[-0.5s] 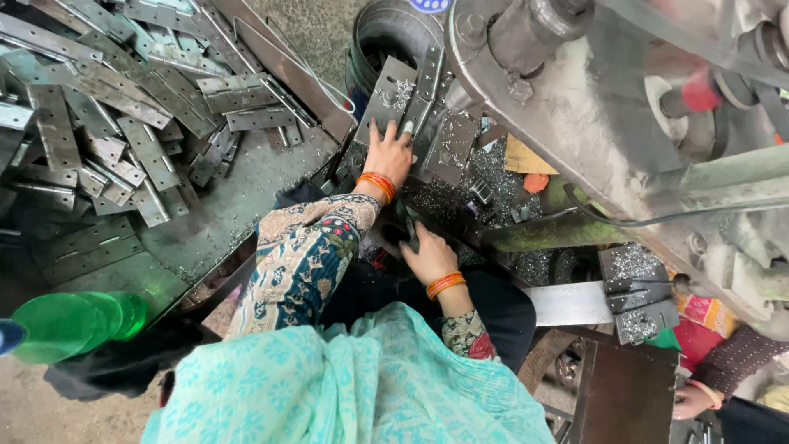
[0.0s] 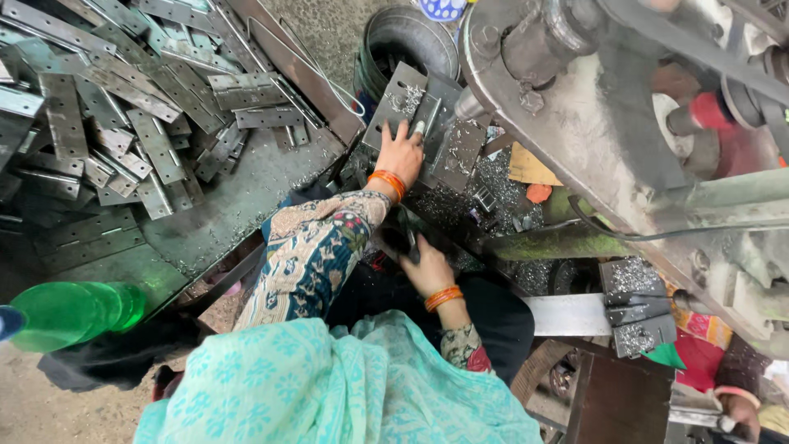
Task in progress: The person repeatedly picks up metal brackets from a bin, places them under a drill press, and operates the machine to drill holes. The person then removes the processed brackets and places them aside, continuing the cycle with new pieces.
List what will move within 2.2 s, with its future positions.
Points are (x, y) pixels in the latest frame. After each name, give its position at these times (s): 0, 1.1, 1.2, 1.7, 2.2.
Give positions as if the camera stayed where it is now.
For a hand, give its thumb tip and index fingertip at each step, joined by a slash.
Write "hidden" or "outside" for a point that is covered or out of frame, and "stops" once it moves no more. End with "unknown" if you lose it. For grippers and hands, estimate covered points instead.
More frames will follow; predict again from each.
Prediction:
steel hinge bracket: (427, 117) (440, 100) (436, 98) (412, 145) (416, 167)
left hand: (416, 156)/(415, 149) (424, 140)/(425, 126) (421, 140)/(423, 124) (398, 191)/(395, 179) (409, 182)/(410, 172)
right hand: (402, 260)/(418, 235) (386, 270)/(404, 243) (391, 266)/(409, 240) (397, 252)/(412, 229) (432, 216)/(448, 194)

